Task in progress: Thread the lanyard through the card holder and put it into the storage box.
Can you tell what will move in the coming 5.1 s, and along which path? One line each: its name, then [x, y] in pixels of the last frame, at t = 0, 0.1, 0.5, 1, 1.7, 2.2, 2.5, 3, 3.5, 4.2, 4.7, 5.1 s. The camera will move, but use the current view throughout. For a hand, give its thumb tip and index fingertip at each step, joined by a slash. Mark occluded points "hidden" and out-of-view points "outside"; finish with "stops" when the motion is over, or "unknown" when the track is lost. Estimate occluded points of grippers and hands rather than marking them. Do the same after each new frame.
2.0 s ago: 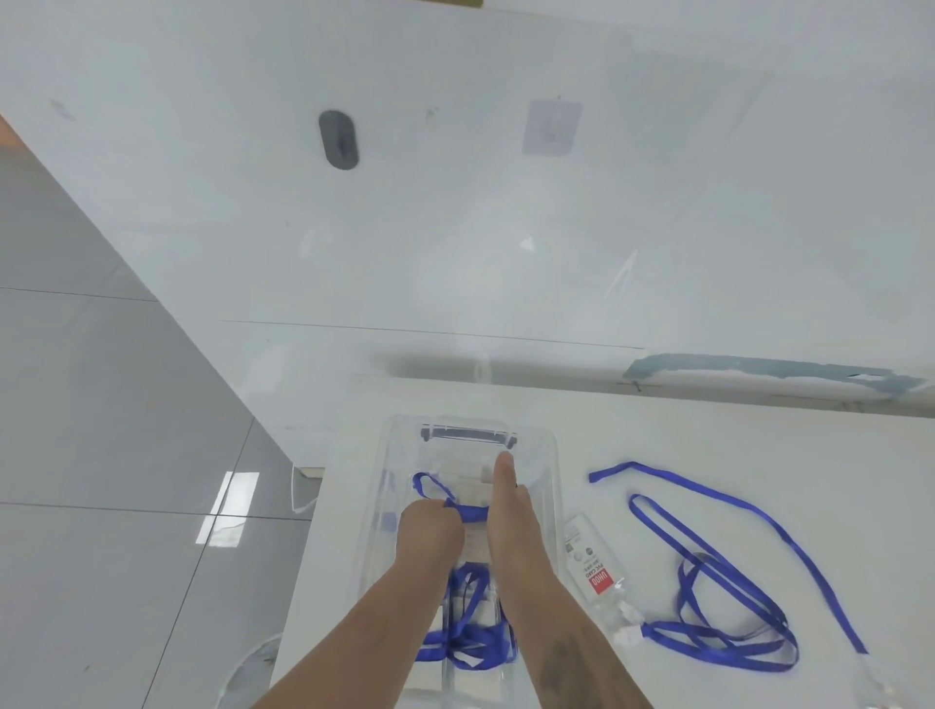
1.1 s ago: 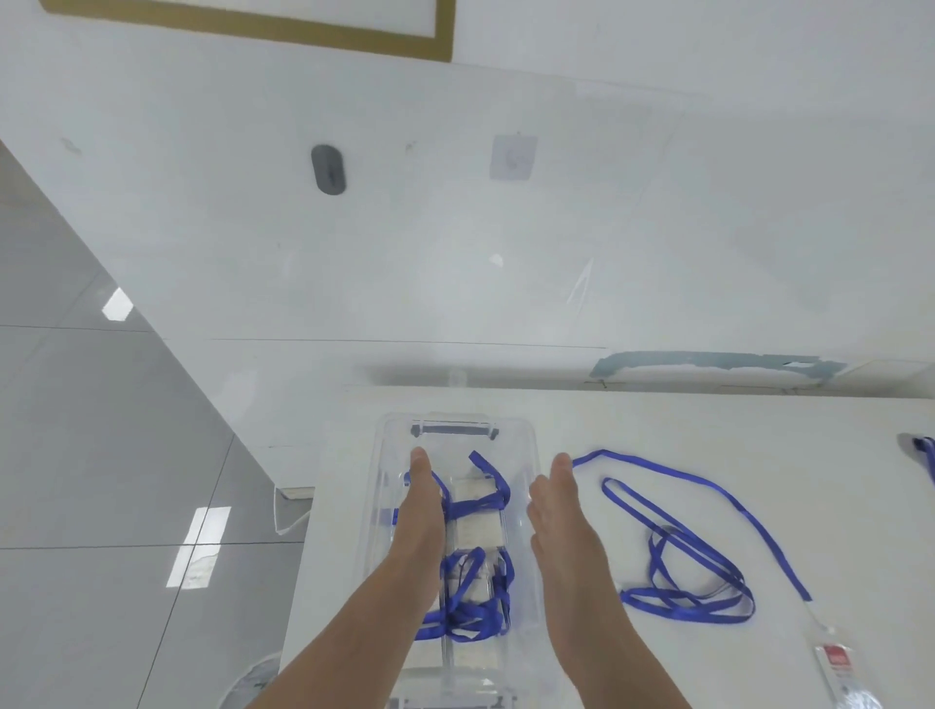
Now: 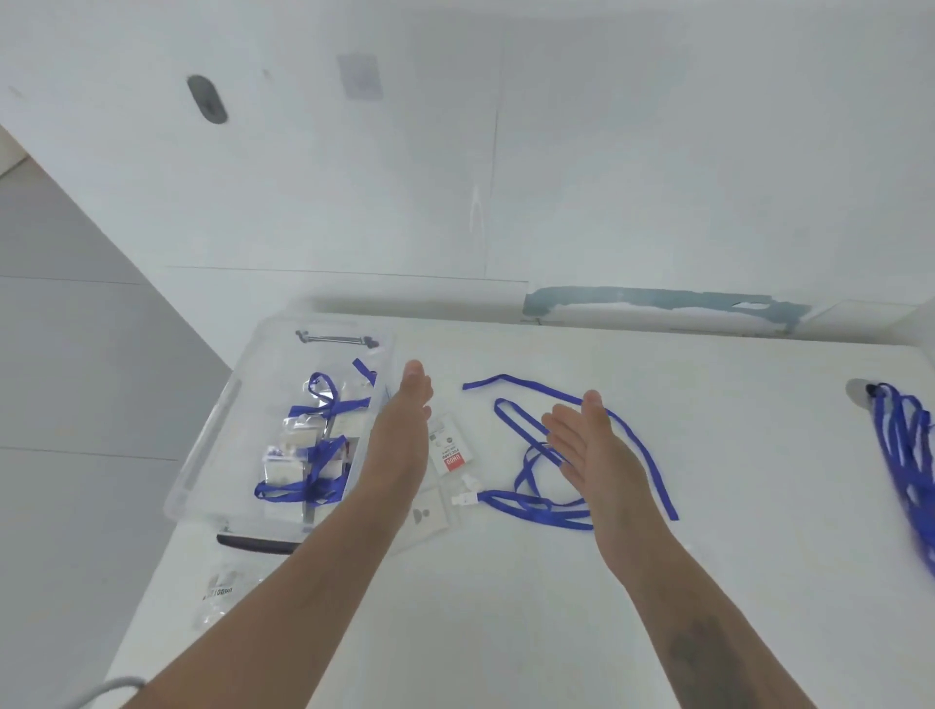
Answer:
clear card holder with grey portrait card and blue lanyard: [422, 516] [422, 516] hidden hidden [514, 380] [509, 289] [512, 305] [505, 306] [490, 336] [479, 289] [497, 340] [504, 371]
left hand: [418, 362]/[438, 374] [439, 399]/[450, 405] [443, 519]/[447, 477] [458, 522]/[466, 464] [498, 370]/[488, 355] [481, 292]/[488, 295] [479, 311]/[483, 312] [475, 298]/[484, 301] [463, 329]/[465, 333] [455, 289]/[463, 291] [467, 333]/[470, 332] [476, 362]/[483, 359]
right hand: [583, 399]/[544, 414] [560, 417]/[532, 430] [491, 475]/[487, 464] [465, 488]/[475, 465] [567, 382]/[561, 370] [533, 371]/[514, 364] [479, 335]/[494, 362] [534, 303]/[517, 320] [506, 318]/[502, 333] [497, 334]/[483, 355] [503, 318]/[506, 315] [501, 330]/[506, 338]

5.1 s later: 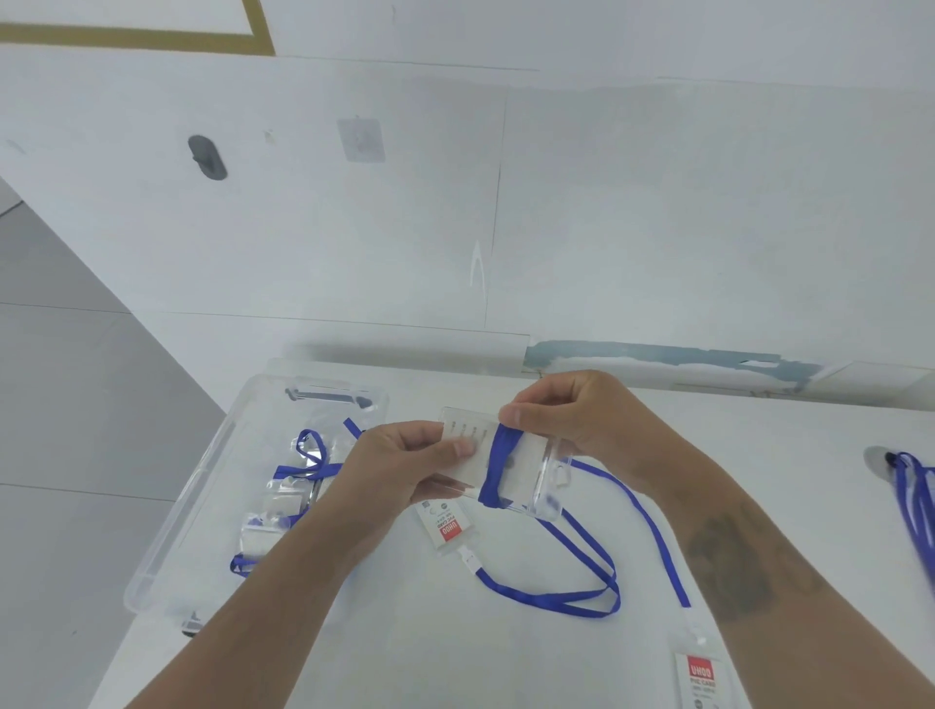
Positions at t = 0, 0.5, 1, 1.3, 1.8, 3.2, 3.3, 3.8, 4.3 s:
clear card holder with grey portrait card and blue lanyard: [501, 463] [528, 494] [507, 458] [480, 471] [324, 459] [309, 531] [308, 530] [320, 532] [320, 532]
left hand: [472, 447]/[479, 442] [534, 471]/[528, 461] [495, 435]/[488, 427] [457, 453]/[459, 439] [276, 439]/[288, 434] [278, 460]/[303, 488] [266, 455]/[295, 485] [263, 457]/[279, 497] [262, 436]/[283, 481]
right hand: [499, 416]/[505, 422] [504, 440]/[520, 424] [539, 447]/[543, 422] [503, 444]/[500, 421] [333, 438]/[342, 422] [311, 450]/[323, 479] [306, 452]/[333, 482] [295, 437]/[322, 471] [358, 449]/[364, 452]

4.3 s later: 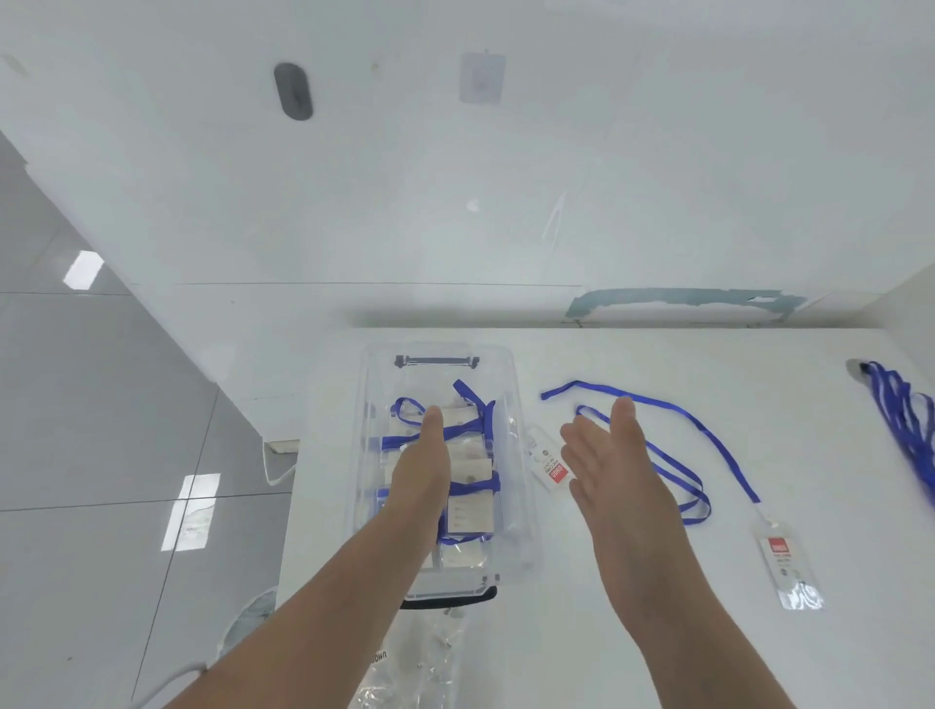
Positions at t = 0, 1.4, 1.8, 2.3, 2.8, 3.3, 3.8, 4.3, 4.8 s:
clear card holder with red-logo card and blue lanyard: [548, 462] [548, 462] [561, 455] [634, 445] [660, 396] [706, 461] [653, 427] [648, 381] [690, 460]
left hand: [432, 405]/[459, 447] [549, 437]/[569, 452] [572, 448]/[570, 457] [639, 435]/[646, 427] [659, 393]/[661, 390] [717, 445]/[701, 437] [647, 414]/[646, 413] [668, 387]/[665, 379] [684, 435]/[681, 430]
right hand: [611, 401]/[566, 406] [619, 429]/[597, 448] [590, 460]/[588, 446] [663, 428]/[653, 431] [695, 439]/[678, 460] [734, 397]/[739, 407] [720, 439]/[710, 448] [706, 420]/[716, 435] [737, 420]/[745, 415]

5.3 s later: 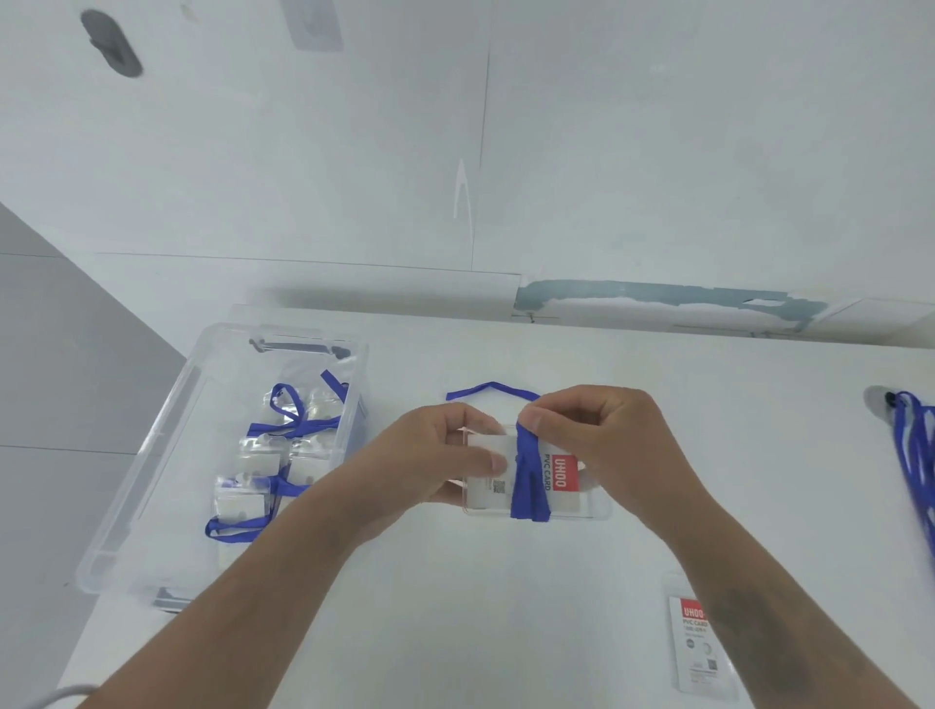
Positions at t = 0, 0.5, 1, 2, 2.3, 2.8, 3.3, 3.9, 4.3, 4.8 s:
clear card holder with red-logo card and blue lanyard: [532, 475] [532, 460] [507, 419] [242, 429] [234, 422] [263, 417] [282, 415] [266, 428] stops
left hand: [507, 461]/[506, 441] [524, 436]/[518, 427] [470, 404]/[480, 408] [162, 403]/[193, 425] [142, 371]/[186, 412] [184, 359]/[243, 392] [217, 354]/[267, 388] [144, 321]/[177, 346] [68, 298]/[170, 297] [271, 362]/[318, 327]
right hand: [524, 414]/[525, 419] [543, 380]/[536, 380] [561, 391]/[532, 390] [236, 395]/[201, 410] [241, 385]/[207, 401] [275, 371]/[246, 394] [282, 374]/[261, 392] [260, 362]/[251, 391] [238, 325]/[253, 326] [548, 410]/[519, 377]

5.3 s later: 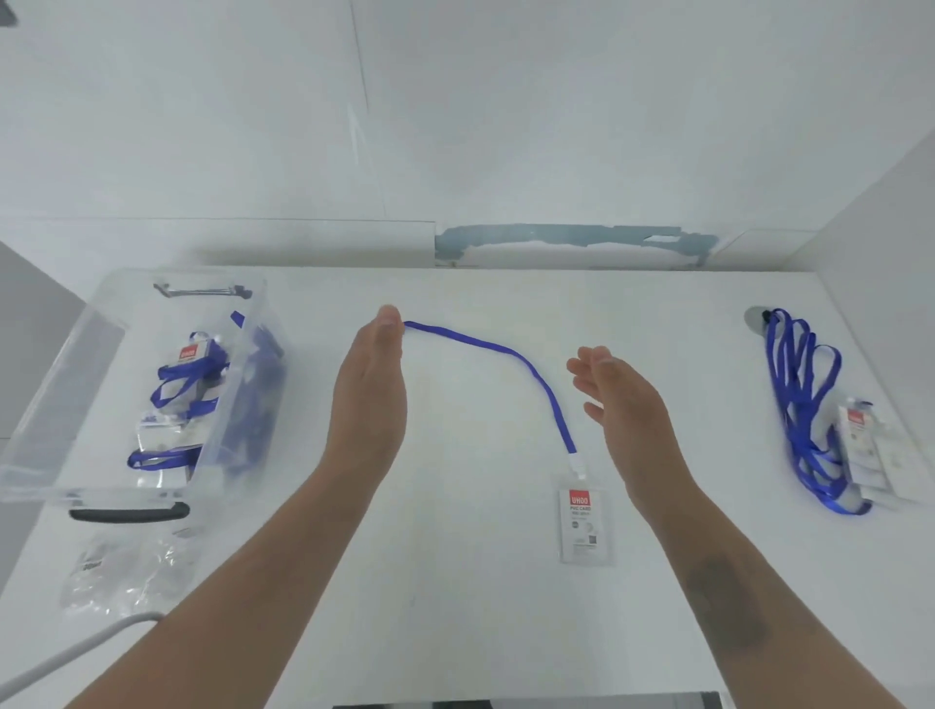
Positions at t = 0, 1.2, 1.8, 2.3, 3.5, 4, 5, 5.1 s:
clear card holder with red-logo card and blue lanyard: [583, 520] [548, 465] [509, 344] [483, 370] [465, 348] [477, 414] [455, 355] [455, 351]
left hand: [389, 309]/[413, 312] [538, 474]/[540, 476] [490, 341]/[500, 339] [474, 352]/[481, 356] [436, 345]/[450, 343] [452, 393]/[460, 391] [450, 341]/[452, 343] [450, 337]/[456, 340]
right hand: [595, 359]/[569, 360] [577, 430]/[576, 440] [530, 368]/[512, 359] [486, 361]/[502, 383] [488, 367]/[477, 372] [468, 369]/[478, 368] [479, 356]/[484, 332] [476, 353]/[481, 328]

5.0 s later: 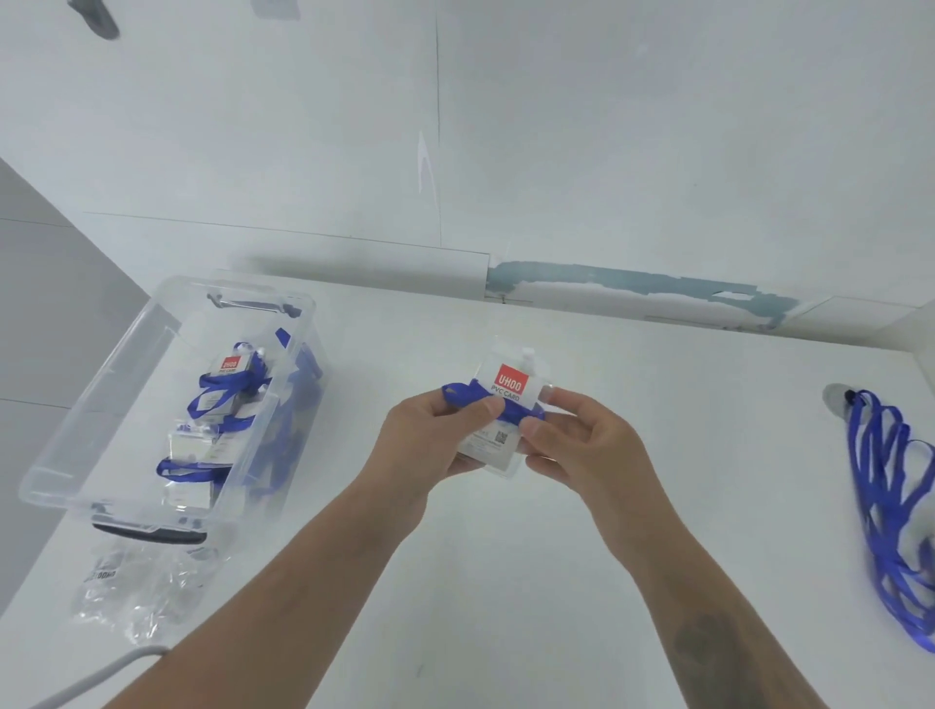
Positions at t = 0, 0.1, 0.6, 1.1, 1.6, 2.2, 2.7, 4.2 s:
clear card holder with red-logo card and blue lanyard: [500, 411] [500, 406] [480, 400] [321, 378] [142, 354] [152, 382] [179, 395] hidden
left hand: [497, 400]/[499, 401] [498, 395]/[504, 397] [447, 378]/[456, 367] [278, 356]/[297, 343] [108, 343]/[106, 328] [117, 324]/[178, 364] [134, 322]/[196, 362] outside
right hand: [528, 420]/[535, 391] [524, 416]/[533, 387] [506, 402]/[510, 373] [359, 360]/[353, 348] [180, 339]/[177, 333] [196, 335]/[146, 366] [228, 353]/[201, 375] [30, 245]/[152, 217]

